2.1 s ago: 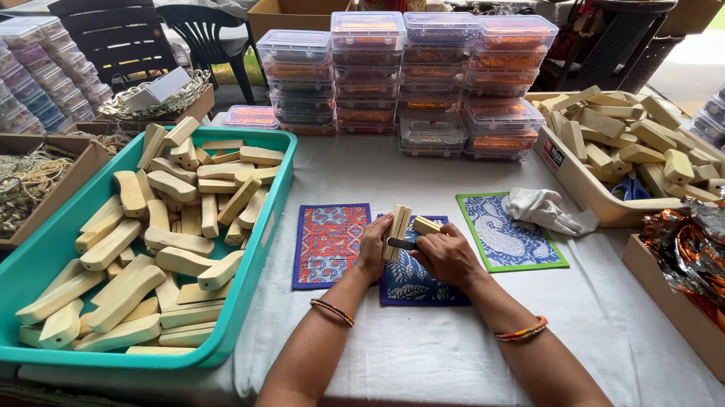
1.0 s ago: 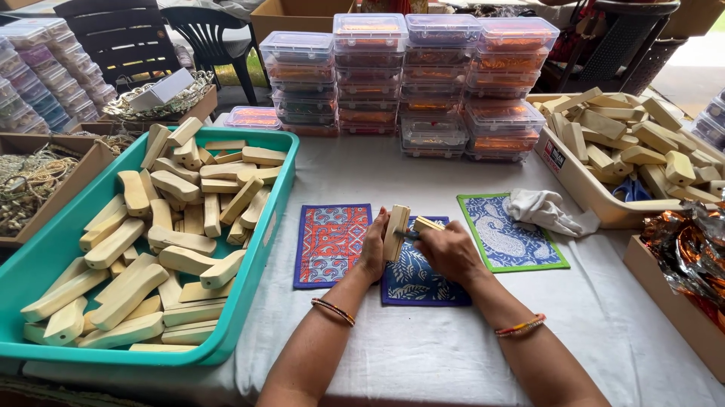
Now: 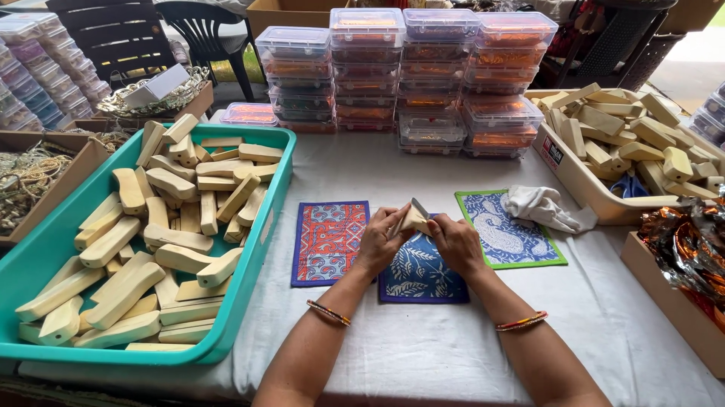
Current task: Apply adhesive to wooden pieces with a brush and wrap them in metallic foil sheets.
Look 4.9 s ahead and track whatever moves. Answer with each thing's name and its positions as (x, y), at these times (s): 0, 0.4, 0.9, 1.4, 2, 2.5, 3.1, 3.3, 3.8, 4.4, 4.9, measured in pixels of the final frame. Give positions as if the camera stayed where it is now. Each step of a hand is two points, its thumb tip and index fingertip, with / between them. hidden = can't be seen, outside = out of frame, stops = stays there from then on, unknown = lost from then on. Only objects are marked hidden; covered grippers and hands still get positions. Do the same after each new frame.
pale wooden handle piece: (410, 220) (396, 231) (393, 228) (397, 232) (391, 230) (396, 233) (393, 241) (394, 238) (392, 236) (377, 233) (367, 251)
pale wooden handle piece: (426, 227) (426, 227) (426, 227) (426, 227) (426, 227) (426, 227) (426, 227) (426, 227) (426, 227) (429, 227) (402, 232)
flat metal file: (421, 210) (413, 223) (424, 208) (402, 242) (407, 239) (409, 229) (401, 242) (408, 229) (402, 240) (441, 216) (424, 215)
left hand: (415, 231)/(411, 204) (384, 214)/(398, 200) (387, 208)/(397, 203) (390, 213)/(401, 204) (385, 213)/(395, 201) (391, 218)/(396, 199) (389, 211)/(400, 203) (388, 212)/(406, 204) (383, 214)/(402, 204) (414, 234)/(413, 237) (399, 221)/(412, 218)
right hand: (429, 222)/(434, 227) (415, 233)/(426, 235) (428, 218)/(437, 227) (407, 250)/(420, 247) (414, 247)/(424, 247) (413, 238)/(427, 242) (406, 249)/(420, 248) (412, 237)/(424, 239) (406, 248)/(423, 249) (432, 230)/(454, 236) (415, 231)/(423, 241)

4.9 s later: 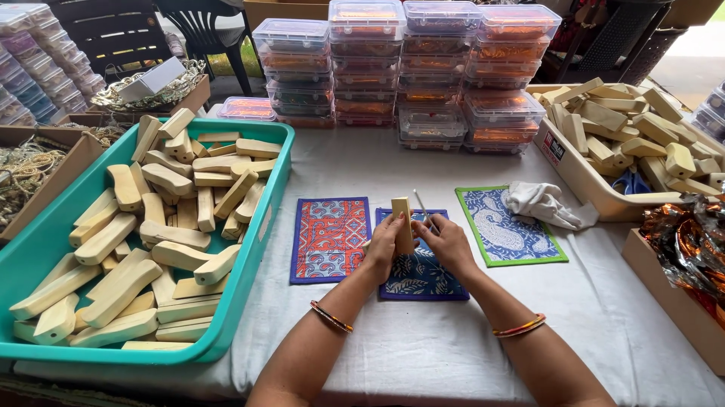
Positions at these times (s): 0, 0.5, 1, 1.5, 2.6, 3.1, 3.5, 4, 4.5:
flat metal file: (424, 208) (407, 231) (414, 214) (414, 214) (408, 223) (412, 223) (408, 224) (420, 212) (421, 209)
left hand: (399, 214)/(412, 211) (385, 212)/(403, 199) (365, 204)/(398, 199) (367, 205)/(400, 201) (368, 206)/(400, 201) (374, 207)/(401, 203) stops
right hand: (415, 224)/(423, 234) (411, 239)/(423, 238) (417, 223)/(429, 226) (415, 224)/(425, 227) (411, 232)/(423, 237) (415, 233)/(426, 237) (410, 233)/(423, 238) (422, 223)/(431, 227) (421, 219)/(427, 222)

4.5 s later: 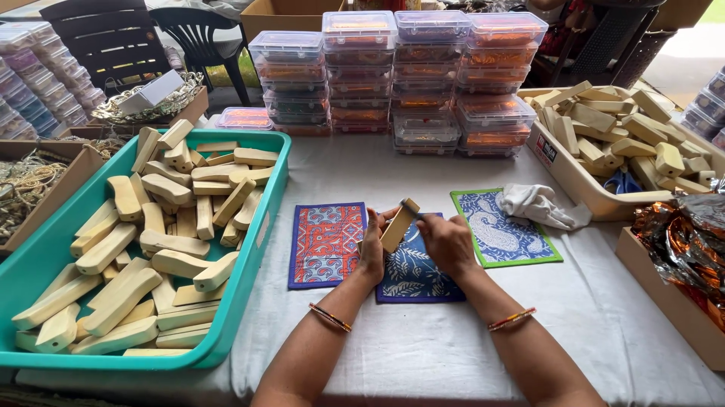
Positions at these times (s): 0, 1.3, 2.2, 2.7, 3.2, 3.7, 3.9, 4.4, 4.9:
flat metal file: (415, 211) (409, 216) (400, 231) (405, 230) (411, 220) (413, 217) (415, 212) (407, 225) (411, 219)
left hand: (367, 210)/(401, 209) (380, 211)/(397, 209) (382, 215)/(397, 226) (385, 219)/(400, 221) (387, 215)/(404, 226) (386, 215)/(405, 227) (383, 214)/(402, 226) (385, 217)/(395, 207) (385, 218)/(399, 210)
right hand: (416, 221)/(422, 224) (412, 226)/(419, 229) (407, 241)/(420, 243) (409, 238)/(419, 236) (415, 230)/(423, 233) (416, 227)/(423, 225) (418, 222)/(425, 224) (412, 236)/(421, 238) (413, 230)/(419, 228)

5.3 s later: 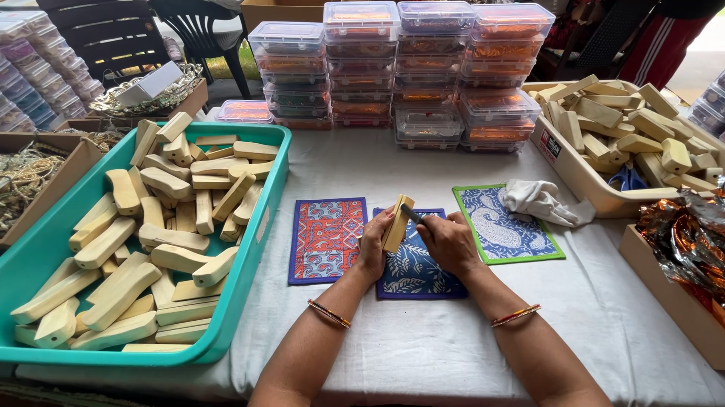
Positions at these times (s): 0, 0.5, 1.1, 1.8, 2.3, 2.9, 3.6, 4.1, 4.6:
pale wooden handle piece: (398, 223) (396, 225) (398, 225) (404, 225) (403, 209) (408, 209) (400, 228) (388, 224) (394, 229)
flat metal file: (413, 216) (403, 227) (406, 225) (415, 211) (418, 210) (421, 204) (407, 223) (401, 224) (396, 237)
left hand: (388, 214)/(401, 205) (386, 216)/(398, 207) (387, 217)/(401, 207) (403, 219)/(403, 208) (402, 219)/(396, 199) (401, 219)/(400, 196) (390, 213)/(407, 215) (377, 209)/(392, 204) (385, 212)/(399, 207)
right hand: (416, 225)/(424, 224) (406, 236)/(416, 238) (408, 235)/(418, 238) (419, 221)/(427, 223) (423, 223)/(427, 225) (426, 218)/(430, 223) (412, 233)/(420, 233) (406, 233)/(420, 239) (403, 246)/(417, 246)

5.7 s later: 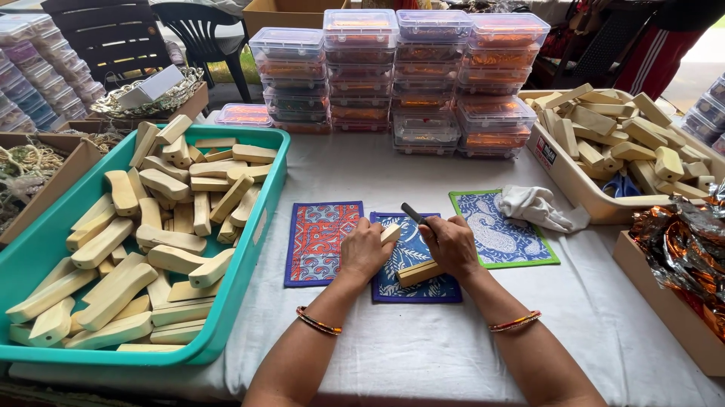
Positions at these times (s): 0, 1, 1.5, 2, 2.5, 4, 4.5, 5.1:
pale wooden handle piece: (387, 235) (387, 228) (367, 221) (392, 233) (381, 230) (385, 230) stops
pale wooden handle piece: (420, 272) (420, 272) (417, 239) (407, 232) (395, 231) stops
flat metal file: (415, 215) (427, 208) (422, 212) (419, 216) (404, 238) (397, 230) (398, 237) (394, 250)
left hand: (392, 241)/(382, 232) (383, 213)/(393, 208) (371, 210)/(371, 205) (398, 221)/(395, 207) (375, 219)/(391, 207) (377, 217)/(385, 204) (366, 211)/(388, 205) (386, 221)/(391, 201)
right hand: (419, 227)/(427, 231) (436, 215)/(442, 232) (412, 246)/(430, 238) (405, 231)/(416, 239) (407, 246)/(418, 246) (408, 239)/(418, 239) (406, 245)/(415, 241) (401, 256)/(413, 250)

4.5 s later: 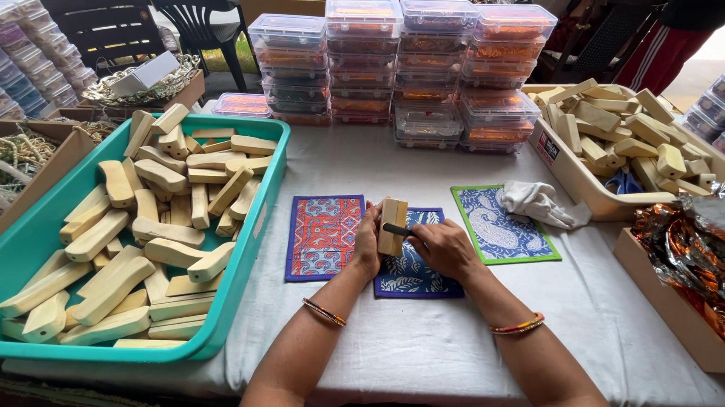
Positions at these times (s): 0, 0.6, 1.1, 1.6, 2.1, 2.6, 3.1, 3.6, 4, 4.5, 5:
pale wooden handle piece: (387, 226) (390, 225) (393, 228) (389, 227) (392, 226) (394, 224) (401, 219) (401, 216) (401, 215) (406, 217) (407, 218)
pale wooden handle piece: (399, 227) (402, 223) (403, 221) (398, 225) (401, 226) (402, 224) (409, 221) (411, 218) (411, 217) (415, 220) (417, 221)
flat metal file: (399, 231) (395, 243) (410, 222) (407, 222) (403, 228) (407, 210) (405, 223) (409, 225) (415, 214) (414, 226) (418, 228)
left hand: (367, 204)/(389, 198) (388, 214)/(393, 194) (390, 213)/(404, 199) (385, 209)/(398, 204) (387, 211)/(404, 204) (390, 209)/(401, 208) (395, 207)/(408, 202) (394, 209)/(406, 197) (391, 204)/(404, 195) (396, 209)/(410, 199) (397, 211)/(409, 201)
right hand: (407, 238)/(416, 235) (402, 250)/(414, 244) (416, 228)/(427, 226) (415, 230)/(421, 223) (411, 237)/(417, 230) (412, 218)/(417, 218) (414, 226)/(415, 220) (417, 227)/(423, 228) (422, 221)/(429, 223) (421, 231)/(428, 230) (425, 233)/(431, 231)

